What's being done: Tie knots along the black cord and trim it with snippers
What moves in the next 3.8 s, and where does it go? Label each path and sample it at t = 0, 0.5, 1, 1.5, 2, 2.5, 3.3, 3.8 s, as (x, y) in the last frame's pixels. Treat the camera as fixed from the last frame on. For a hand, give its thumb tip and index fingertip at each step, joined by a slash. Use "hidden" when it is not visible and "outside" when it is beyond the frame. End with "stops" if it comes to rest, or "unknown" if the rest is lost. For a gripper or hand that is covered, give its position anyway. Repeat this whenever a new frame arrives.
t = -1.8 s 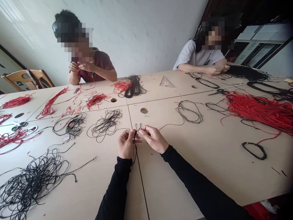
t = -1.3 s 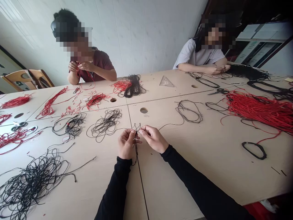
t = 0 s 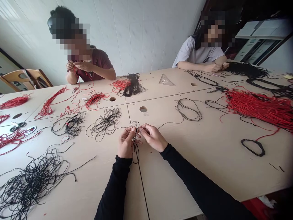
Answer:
black knotted cord: (135, 142) (136, 142) (135, 142) (131, 141) (131, 140) (138, 140) (143, 139) (143, 138)
pink thread snippers: hidden hidden hidden (165, 148) (156, 140) (150, 126) (151, 126) (148, 127)
short thin threading cord: (164, 124) (165, 123) (164, 124) (153, 126) (159, 125) stops
left hand: (135, 129)/(136, 130) (134, 128)/(135, 129) (135, 129)/(135, 131) (129, 128)/(128, 127) (131, 129)/(125, 124) (139, 131)/(137, 128) (137, 128)/(138, 131) (139, 130)/(137, 131)
right hand: (139, 129)/(139, 133) (140, 129)/(139, 133) (139, 129)/(138, 133) (153, 121)/(154, 122) (154, 141)/(157, 140) (141, 127)/(141, 132) (142, 126)/(143, 130) (141, 127)/(141, 132)

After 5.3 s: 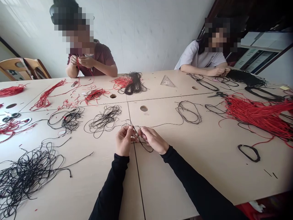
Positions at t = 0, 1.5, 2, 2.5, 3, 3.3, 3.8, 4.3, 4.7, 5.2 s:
black knotted cord: (138, 136) (138, 131) (137, 131) (137, 132) (138, 134) (137, 131) (137, 132) (141, 137) (138, 136) (137, 130)
pink thread snippers: (142, 134) (140, 133) (139, 133) (139, 133) (145, 128) (145, 128) (148, 128) (148, 128) (141, 132) (142, 135)
right hand: (141, 126)/(141, 136) (139, 125)/(141, 136) (139, 125)/(141, 136) (139, 125)/(141, 136) (146, 121)/(142, 131) (138, 129)/(139, 134) (140, 128)/(138, 124) (141, 127)/(142, 132) (142, 125)/(140, 135) (140, 126)/(139, 136)

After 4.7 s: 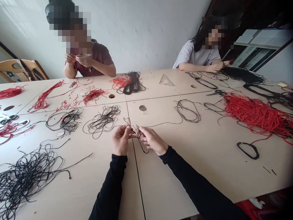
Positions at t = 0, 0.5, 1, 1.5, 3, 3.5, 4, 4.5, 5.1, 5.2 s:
black knotted cord: (137, 136) (136, 129) (137, 135) (137, 135) (107, 175) (116, 166) (127, 160) (132, 164) (131, 157) (131, 155)
pink thread snippers: (140, 131) (141, 134) (140, 134) (140, 132) (166, 134) stops
short thin threading cord: (162, 123) (162, 123) (162, 123) (162, 123) (156, 128) (158, 136) (166, 133) (167, 130) (170, 129) (172, 129)
left hand: (131, 126)/(130, 128) (137, 128)/(135, 129) (138, 129)/(136, 130) (135, 127)/(133, 129) (106, 167)/(106, 159) (114, 160)/(112, 153) (124, 157)/(124, 153) (134, 165)/(132, 160) (131, 151)/(130, 159) (130, 148)/(129, 157)
right hand: (140, 125)/(139, 135) (138, 126)/(138, 136) (138, 126)/(138, 135) (139, 125)/(140, 134) (131, 140)/(132, 143) (125, 148)/(125, 147) (126, 147)/(125, 153) (137, 136)/(132, 147) (140, 140)/(136, 136) (138, 149)/(134, 151)

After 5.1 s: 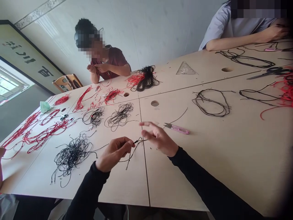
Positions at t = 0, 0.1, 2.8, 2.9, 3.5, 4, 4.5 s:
short thin threading cord: (168, 123) (169, 124) (172, 119) (169, 121) (163, 126) stops
left hand: (134, 141)/(134, 148) (133, 139)/(134, 147) (170, 99)/(171, 97) (152, 107)/(153, 106) (79, 157)/(80, 154) (107, 131)/(108, 132) (93, 142)/(95, 143)
right hand: (142, 133)/(141, 130) (138, 140)/(138, 142) (150, 135)/(146, 136) (150, 134)/(145, 133) (147, 135)/(147, 128) (145, 134)/(148, 134) (145, 133)/(147, 134)

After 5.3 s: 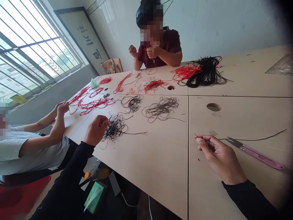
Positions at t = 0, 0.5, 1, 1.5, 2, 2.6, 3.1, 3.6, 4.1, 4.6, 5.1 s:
black knotted cord: (112, 122) (94, 110) (106, 81) (199, 70) (195, 111) (206, 159) (210, 163) (210, 167) (211, 167) (211, 166) (208, 153)
short thin threading cord: (243, 140) (240, 140) (243, 140) (252, 138) (229, 150) (239, 154) (233, 158) stops
left hand: (107, 121)/(108, 120) (75, 89)/(77, 85) (78, 60)/(72, 33) (165, 29)/(185, 16) (115, 94)/(117, 92) (201, 118)/(201, 124) (209, 125)/(206, 129) (213, 127)/(210, 133) (215, 128)/(211, 135) (214, 128)/(210, 134) (207, 125)/(205, 130)
right hand: (197, 138)/(195, 140) (196, 139)/(196, 140) (198, 139)/(197, 140) (194, 131)/(190, 123) (242, 117)/(229, 122) (228, 128)/(230, 122) (224, 129)/(222, 123) (219, 131)/(221, 127) (219, 131)/(222, 128) (217, 132)/(216, 128) (218, 131)/(213, 132)

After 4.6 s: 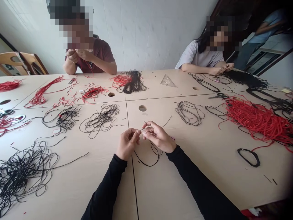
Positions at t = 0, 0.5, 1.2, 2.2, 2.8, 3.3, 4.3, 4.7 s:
black knotted cord: (146, 164) (143, 153) (142, 140) (142, 138) (142, 137) (140, 137) (137, 132) (138, 133)
short thin threading cord: (155, 152) (155, 150) (157, 150) (152, 152) (153, 153) (153, 153) (152, 152) (159, 131)
left hand: (142, 131)/(141, 135) (137, 129)/(138, 132) (137, 130)/(138, 133) (145, 134)/(147, 139) (145, 134)/(145, 138) (143, 132)/(144, 138) (138, 129)/(139, 132) (141, 131)/(142, 134)
right hand: (144, 133)/(143, 129) (145, 132)/(143, 133) (151, 123)/(150, 123) (145, 127)/(144, 130) (143, 128)/(142, 132) (142, 129)/(141, 134) (149, 124)/(146, 130) (148, 125)/(145, 124)

